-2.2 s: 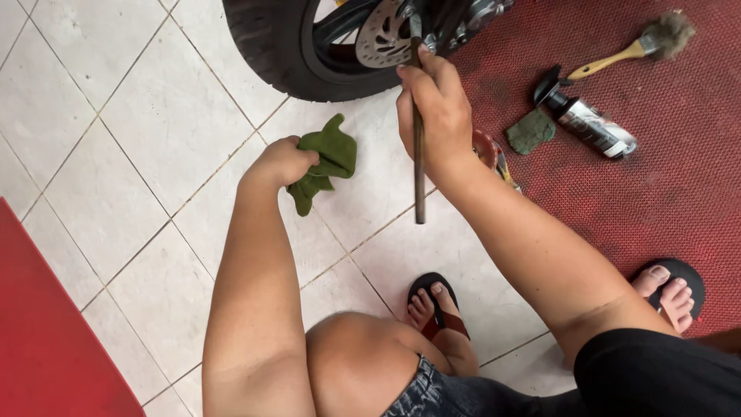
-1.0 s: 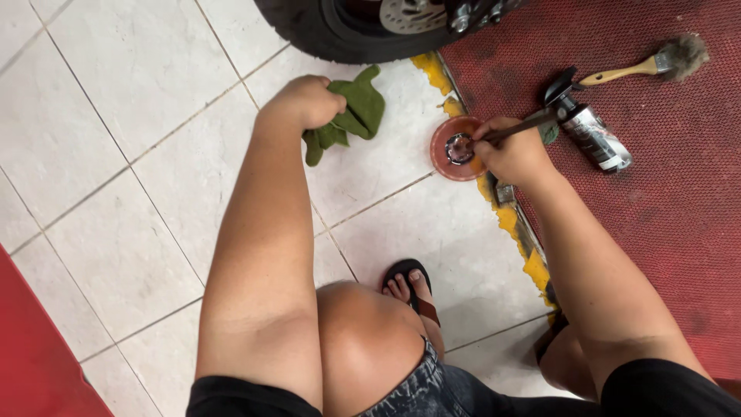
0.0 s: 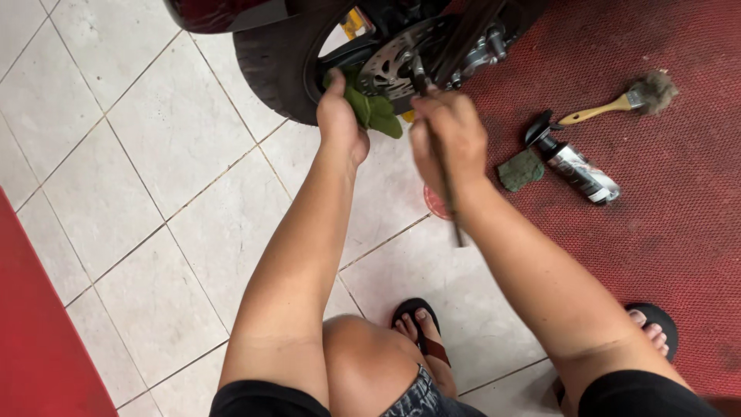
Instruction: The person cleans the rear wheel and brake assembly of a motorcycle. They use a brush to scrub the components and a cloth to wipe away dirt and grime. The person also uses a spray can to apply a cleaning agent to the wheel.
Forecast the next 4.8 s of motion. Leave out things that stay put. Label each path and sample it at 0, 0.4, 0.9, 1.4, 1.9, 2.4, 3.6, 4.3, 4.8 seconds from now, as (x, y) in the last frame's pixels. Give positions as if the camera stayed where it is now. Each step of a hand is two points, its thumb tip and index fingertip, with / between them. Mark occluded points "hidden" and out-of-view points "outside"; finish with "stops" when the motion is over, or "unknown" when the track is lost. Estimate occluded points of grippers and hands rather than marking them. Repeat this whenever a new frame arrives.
green cloth: (370, 109) (376, 101) (347, 53) (380, 129) (384, 101) (360, 59) (327, 170) (363, 115) (376, 100)
long thin brown brush: (439, 153) (523, 186) (525, 183) (492, 164) (533, 196) (437, 153) (522, 147) (467, 171) (426, 164)
left hand: (335, 67)/(354, 61) (348, 61)/(372, 49) (353, 40)/(354, 39) (348, 103)/(363, 98) (336, 45)/(368, 31) (360, 30)/(359, 22) (322, 138)/(327, 147) (323, 79)/(350, 78) (338, 52)/(367, 47)
right hand: (414, 119)/(410, 107) (481, 165)/(478, 157) (485, 168)/(481, 161) (463, 177)/(465, 172) (497, 205)/(496, 201) (409, 112)/(410, 96) (470, 161)/(466, 156) (428, 131)/(425, 118) (401, 129)/(395, 115)

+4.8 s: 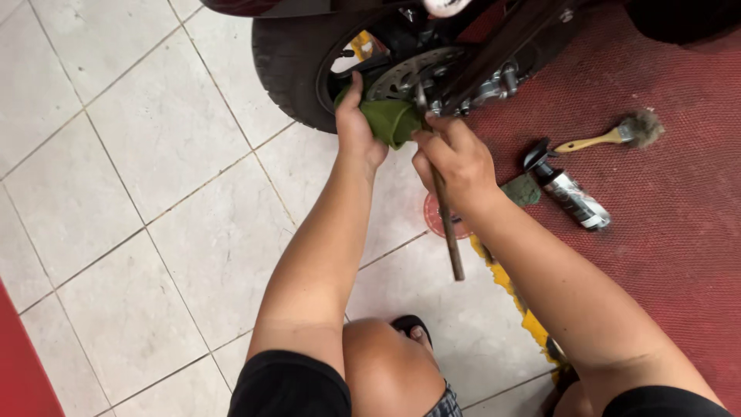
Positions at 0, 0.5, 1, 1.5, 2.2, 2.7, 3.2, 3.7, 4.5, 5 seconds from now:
green cloth: (388, 119) (391, 115) (409, 107) (342, 150) (376, 115) (383, 116) (401, 76) (347, 176) (387, 158) (388, 163)
long thin brown brush: (440, 188) (589, 286) (506, 208) (423, 191) (438, 201) (523, 266) (421, 204) (361, 235) (554, 237) (559, 237)
black trigger spray bottle: (568, 192) (568, 192) (568, 192) (568, 192) (568, 192) (568, 192) (568, 192) (568, 192) (568, 192) (552, 179)
motorcycle wheel with brake disc: (423, 70) (422, 66) (424, 73) (420, 75) (428, 65) (425, 69) (427, 73) (419, 75) (432, 79) (435, 82)
left hand: (355, 70)/(383, 67) (365, 70)/(391, 57) (410, 60)/(415, 41) (334, 130)/(342, 125) (360, 73)/(375, 67) (372, 58)/(383, 52) (385, 95)/(394, 63) (350, 145)/(353, 132) (391, 96)/(384, 77) (384, 120)/(372, 110)
right hand: (417, 151)/(414, 137) (497, 223)/(495, 214) (459, 207)/(457, 203) (420, 145)/(414, 132) (433, 167)/(428, 154) (473, 224)/(473, 217) (426, 154)/(419, 139) (433, 135)/(429, 126) (561, 245)/(564, 239) (531, 185)/(550, 134)

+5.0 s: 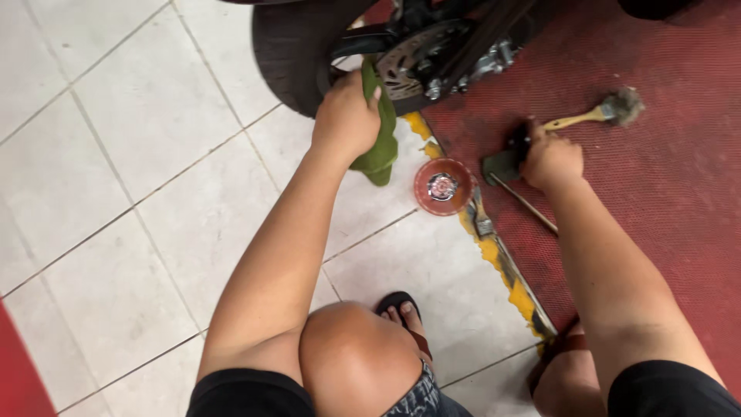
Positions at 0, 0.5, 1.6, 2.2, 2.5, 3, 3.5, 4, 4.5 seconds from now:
green cloth: (380, 137) (305, 186) (323, 175) (383, 114) (375, 116) (404, 99) (325, 153) (280, 208) (272, 216)
black trigger spray bottle: (538, 156) (455, 92) (408, 186) (528, 123) (543, 122) (533, 124) (487, 151) (365, 89) (336, 159)
motorcycle wheel with brake disc: (426, 52) (418, 51) (418, 51) (420, 51) (423, 43) (435, 29) (414, 45) stops
left hand: (375, 93)/(364, 83) (301, 158)/(297, 158) (317, 132)/(321, 140) (339, 61)/(362, 60) (347, 52)/(366, 53) (415, 52)/(407, 2) (327, 130)/(329, 113) (282, 176)/(281, 181) (269, 185)/(265, 188)
right hand: (518, 163)/(537, 114) (444, 61)/(452, 39) (394, 152)/(402, 144) (524, 89)/(532, 83) (534, 82)/(538, 73) (526, 95)/(534, 91) (499, 103)/(505, 97) (334, 69)/(350, 48) (299, 150)/(314, 129)

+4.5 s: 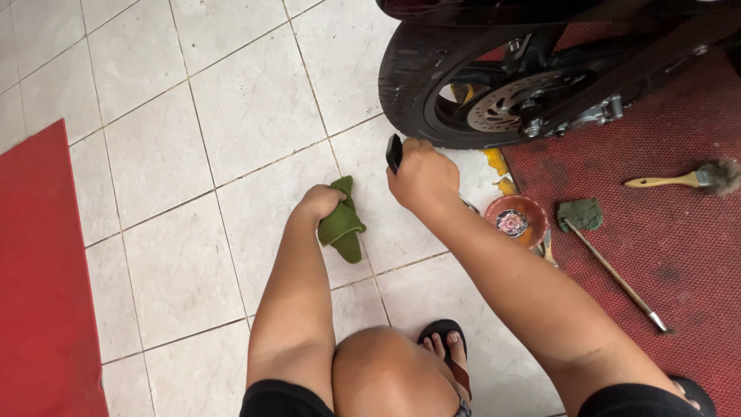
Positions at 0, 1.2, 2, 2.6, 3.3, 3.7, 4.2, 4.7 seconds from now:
green cloth: (342, 222) (409, 166) (363, 198) (447, 139) (539, 139) (493, 106) (358, 185) (384, 153)
black trigger spray bottle: (426, 180) (592, 185) (633, 119) (526, 194) (659, 251) (532, 118) (434, 123) (456, 196)
motorcycle wheel with brake disc: (527, 93) (557, 84) (554, 75) (530, 79) (527, 80) (523, 86) stops
left hand: (347, 194)/(340, 196) (401, 125)/(386, 101) (367, 161)/(351, 150) (434, 95)/(437, 90) (553, 74)/(541, 62) (474, 131)/(496, 100) (323, 159)/(326, 150) (368, 136)/(371, 114)
right hand: (389, 166)/(408, 150) (631, 150)/(629, 144) (608, 66)/(619, 57) (499, 162)/(506, 149) (666, 215)/(672, 198) (508, 110)/(525, 89) (412, 121)/(431, 97) (422, 175)/(429, 162)

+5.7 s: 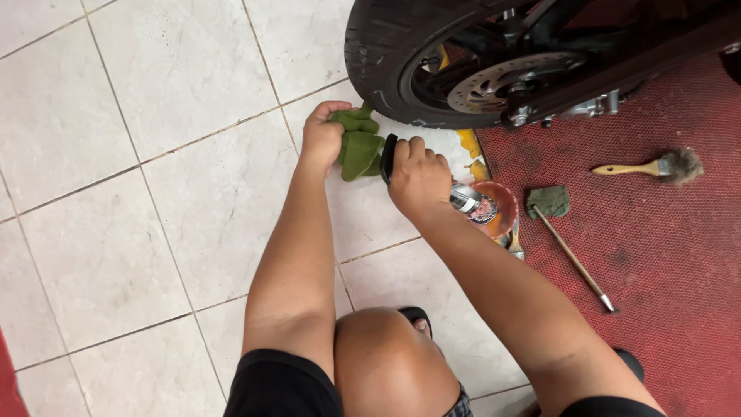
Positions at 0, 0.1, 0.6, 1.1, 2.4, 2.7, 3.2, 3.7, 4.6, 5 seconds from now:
green cloth: (359, 144) (367, 144) (380, 209) (354, 211) (355, 200) (349, 184) (334, 146) (343, 173) (333, 180) (343, 176)
black trigger spray bottle: (442, 185) (447, 182) (634, 219) (645, 261) stops
small flat brush with dark red handle: (515, 241) (515, 241) (515, 241) (515, 241) (553, 196) (644, 141) (465, 145) (584, 80) (430, 94) (536, 76)
frayed paintbrush with yellow wooden handle: (650, 168) (650, 168) (650, 168) (652, 169) (636, 175) stops
left hand: (345, 128)/(356, 100) (354, 125)/(361, 95) (387, 172)/(389, 170) (355, 176)/(359, 180) (350, 172)/(363, 167) (332, 160)/(344, 152) (290, 131)/(293, 111) (311, 142)/(317, 135) (304, 150)/(311, 143) (314, 147)/(321, 141)
right hand: (403, 165)/(407, 152) (407, 169)/(411, 156) (590, 203)/(630, 179) (598, 188)/(607, 166) (543, 194)/(563, 187) (636, 137)/(647, 136) (466, 148)/(467, 143) (519, 90)/(519, 83) (448, 110)/(447, 97) (534, 85)/(537, 76)

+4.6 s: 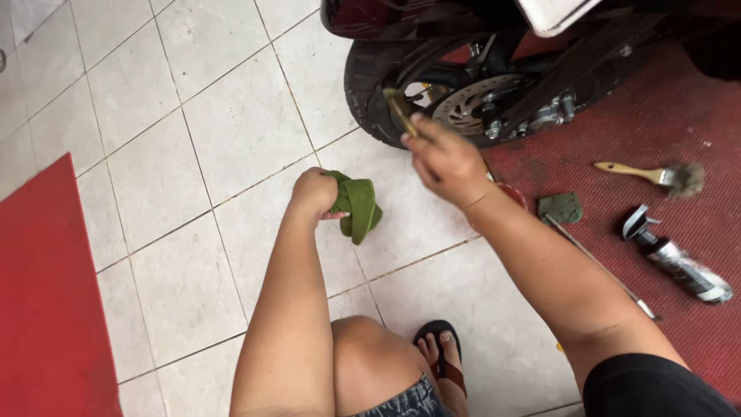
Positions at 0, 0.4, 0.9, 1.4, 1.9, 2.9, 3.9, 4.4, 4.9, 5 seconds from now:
green cloth: (355, 205) (364, 201) (361, 204) (358, 204) (357, 203) (362, 201) (364, 201) (364, 201) (369, 200) (371, 200)
small flat brush with dark red handle: (409, 122) (476, 95) (509, 103) (539, 94) (512, 93) (397, 121) (416, 152) (411, 146) (408, 161) (445, 167)
right hand: (431, 133)/(426, 122) (486, 103)/(484, 96) (490, 103)/(485, 94) (511, 94)/(507, 84) (533, 85)/(532, 72) (402, 153)/(392, 144) (426, 165)/(416, 159) (413, 165)/(411, 158) (419, 189)/(415, 176) (441, 190)/(440, 181)

